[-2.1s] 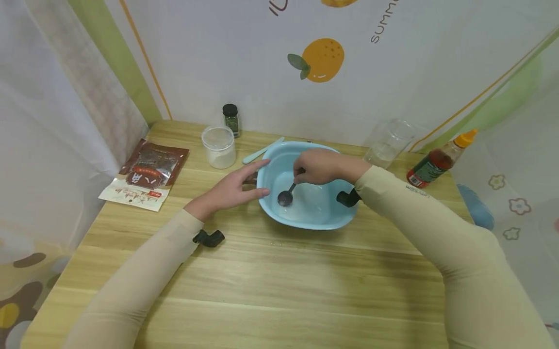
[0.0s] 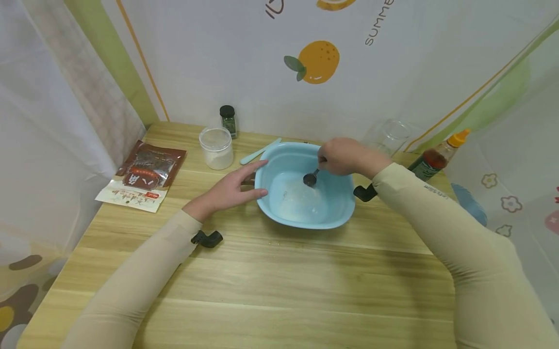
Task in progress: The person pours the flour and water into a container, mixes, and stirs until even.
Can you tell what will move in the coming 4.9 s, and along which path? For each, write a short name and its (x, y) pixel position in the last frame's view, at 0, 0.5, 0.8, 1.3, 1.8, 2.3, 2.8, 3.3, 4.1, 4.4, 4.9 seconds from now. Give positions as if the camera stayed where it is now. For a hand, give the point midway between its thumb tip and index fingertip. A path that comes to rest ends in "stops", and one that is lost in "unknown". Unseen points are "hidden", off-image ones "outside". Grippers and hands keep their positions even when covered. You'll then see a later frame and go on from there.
small dark spoon: (313, 177) (322, 190) (313, 176) (316, 188) (311, 180) (308, 187) (321, 189) (325, 190) (312, 196) (313, 210) (310, 207)
right hand: (324, 167) (328, 177) (324, 166) (324, 173) (321, 170) (318, 178) (328, 178) (331, 179) (322, 183) (320, 191) (318, 190)

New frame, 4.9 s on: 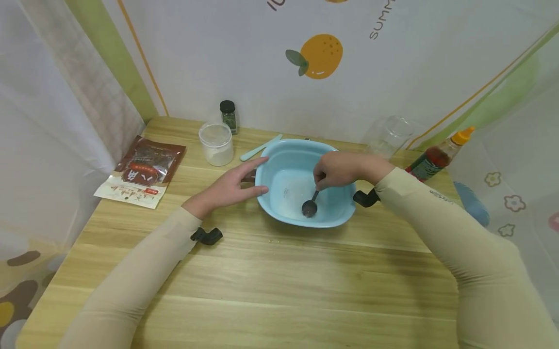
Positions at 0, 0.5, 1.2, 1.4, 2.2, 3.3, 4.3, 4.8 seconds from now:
small dark spoon: (311, 205) (303, 186) (286, 201) (282, 188) (280, 184) (281, 176) (294, 170) (282, 199)
right hand: (319, 188) (312, 174) (292, 186) (291, 176) (290, 176) (292, 170) (303, 163) (293, 185)

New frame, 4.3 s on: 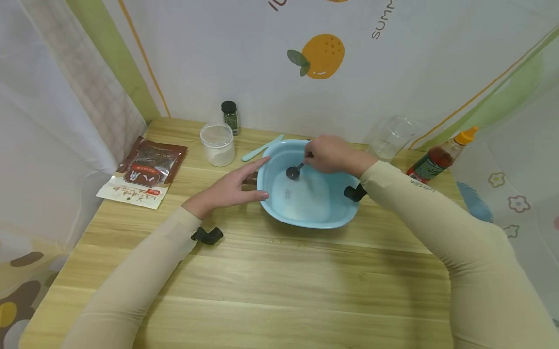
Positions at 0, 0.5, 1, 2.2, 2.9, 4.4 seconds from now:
small dark spoon: (295, 171) (284, 199) (290, 173) (296, 179) (297, 198) (306, 175)
right hand: (305, 163) (294, 186) (300, 165) (307, 169) (309, 184) (318, 166)

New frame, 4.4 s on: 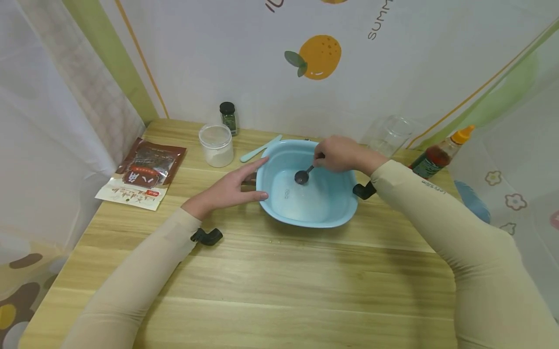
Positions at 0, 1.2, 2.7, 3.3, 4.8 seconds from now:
small dark spoon: (304, 174) (308, 183) (323, 180) (317, 175) (306, 199)
right hand: (316, 166) (317, 170) (333, 171) (328, 168) (319, 183)

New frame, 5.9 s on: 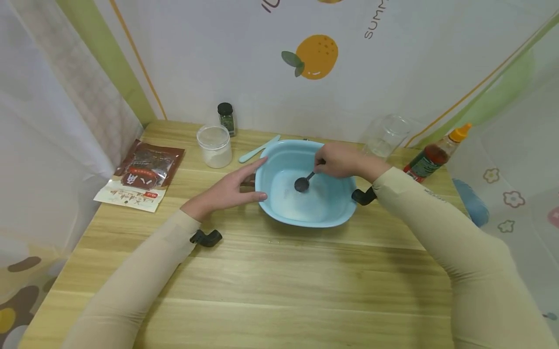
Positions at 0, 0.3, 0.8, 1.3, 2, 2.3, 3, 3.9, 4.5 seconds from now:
small dark spoon: (304, 182) (300, 187) (301, 184) (294, 198) (303, 208) (296, 183) (300, 188) (287, 189) (304, 184)
right hand: (316, 173) (314, 175) (315, 174) (305, 182) (311, 189) (308, 173) (307, 176) (299, 174) (314, 171)

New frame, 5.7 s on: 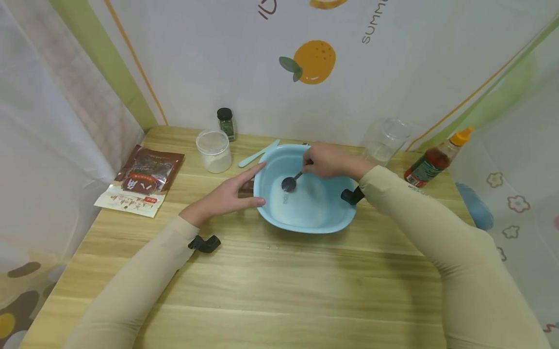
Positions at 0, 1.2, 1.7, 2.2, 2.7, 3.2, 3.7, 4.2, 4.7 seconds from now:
small dark spoon: (292, 181) (294, 191) (309, 196) (305, 196) (303, 197) (294, 205) (293, 205) (308, 181) (297, 207)
right hand: (304, 173) (308, 179) (319, 182) (314, 180) (312, 180) (303, 188) (303, 188) (321, 172) (308, 194)

